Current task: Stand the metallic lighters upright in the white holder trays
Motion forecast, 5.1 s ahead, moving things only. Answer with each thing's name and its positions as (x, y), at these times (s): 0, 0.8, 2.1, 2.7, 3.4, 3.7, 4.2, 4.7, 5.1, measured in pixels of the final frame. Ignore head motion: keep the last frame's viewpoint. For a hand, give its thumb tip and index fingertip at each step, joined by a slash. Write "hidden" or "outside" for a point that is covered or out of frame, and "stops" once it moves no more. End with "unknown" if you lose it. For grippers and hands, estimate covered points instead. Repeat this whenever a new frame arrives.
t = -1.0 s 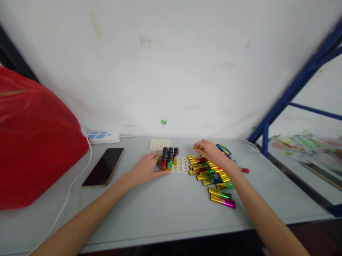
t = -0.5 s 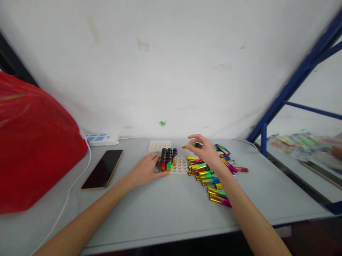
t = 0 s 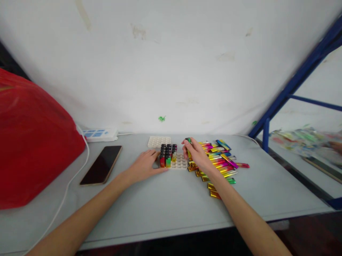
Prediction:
green and gold metallic lighter: (189, 148) (186, 154) (174, 156) stops
silver and gold metallic lighter: hidden (201, 143) (201, 143) (201, 143) (200, 129) (197, 136) (185, 147) (183, 147) (185, 151)
right hand: (183, 140)/(182, 146) (180, 152)/(186, 160) (173, 161)/(177, 159) (204, 143)/(200, 144) (204, 128)/(201, 127) (200, 127)/(197, 129) (181, 142)/(179, 147) (180, 143)/(179, 153) (179, 149)/(186, 160)

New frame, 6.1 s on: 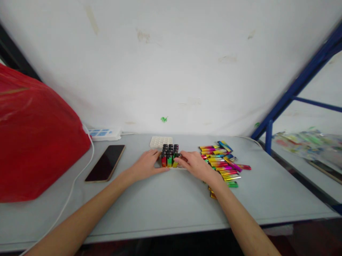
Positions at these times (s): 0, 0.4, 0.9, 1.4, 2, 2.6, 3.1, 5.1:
red and gold metallic lighter: (207, 147) (207, 147) (207, 147) (205, 138) (189, 138) (188, 149) (190, 147) (181, 150)
magenta and gold metallic lighter: (221, 198) (221, 198) (221, 198) (221, 198) (221, 198) hidden hidden (227, 192)
right hand: (173, 159)/(180, 165) (172, 166)/(179, 168) (212, 147)/(207, 144) (206, 140)/(205, 140) (190, 130)/(186, 133) (180, 147)/(186, 157) (182, 144)/(186, 153) (225, 194)/(221, 189)

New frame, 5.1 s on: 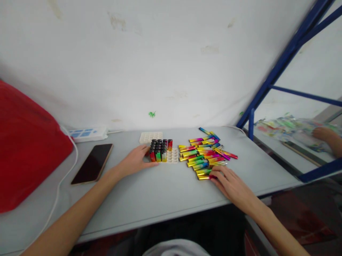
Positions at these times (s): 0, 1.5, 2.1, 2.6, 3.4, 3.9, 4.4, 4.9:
magenta and gold metallic lighter: (213, 177) (177, 146) (177, 139) (171, 146) stops
green and gold metallic lighter: hidden hidden hidden hidden (206, 173) (203, 153) (179, 139) (181, 145)
right hand: (212, 179)/(209, 176) (174, 137)/(178, 149) (177, 133)/(173, 137) (170, 144)/(172, 146) (211, 173)/(206, 170) (204, 153)/(202, 150) (177, 130)/(177, 141) (177, 137)/(181, 149)

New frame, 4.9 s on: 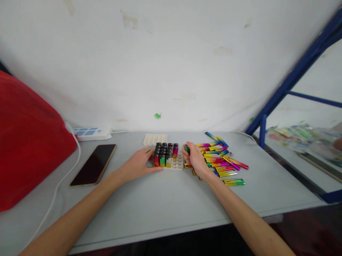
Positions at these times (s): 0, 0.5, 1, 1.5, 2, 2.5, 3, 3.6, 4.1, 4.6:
green and gold metallic lighter: (187, 150) (182, 151) (177, 153) (178, 157) (175, 154) stops
blue and gold metallic lighter: (211, 137) (211, 137) (211, 137) (211, 137) (209, 136) (208, 135) (188, 136) (189, 150) (188, 147) (177, 158)

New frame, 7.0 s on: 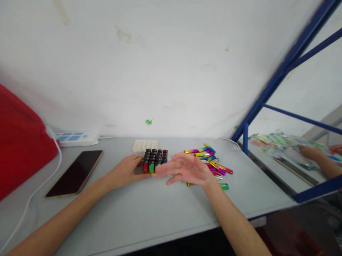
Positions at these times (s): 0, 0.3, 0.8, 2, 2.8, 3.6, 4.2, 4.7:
silver and gold metallic lighter: hidden hidden hidden (186, 146) (182, 148) (182, 152) (182, 155) (178, 152)
right hand: (195, 158)/(168, 160) (206, 141)/(214, 142) (198, 146)/(197, 142) (184, 145)/(182, 140) (183, 145)/(183, 145) unknown

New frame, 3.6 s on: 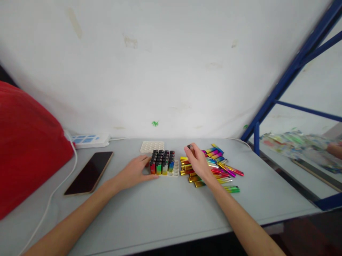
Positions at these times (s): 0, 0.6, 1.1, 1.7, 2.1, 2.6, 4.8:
silver and gold metallic lighter: (189, 153) (189, 156) (184, 153) (172, 169) stops
left hand: (159, 176)/(154, 167) (159, 176)/(154, 166) (159, 176)/(155, 166) (159, 176)/(155, 166) (159, 176)/(154, 166) (159, 175)/(153, 168) (162, 175)/(158, 158)

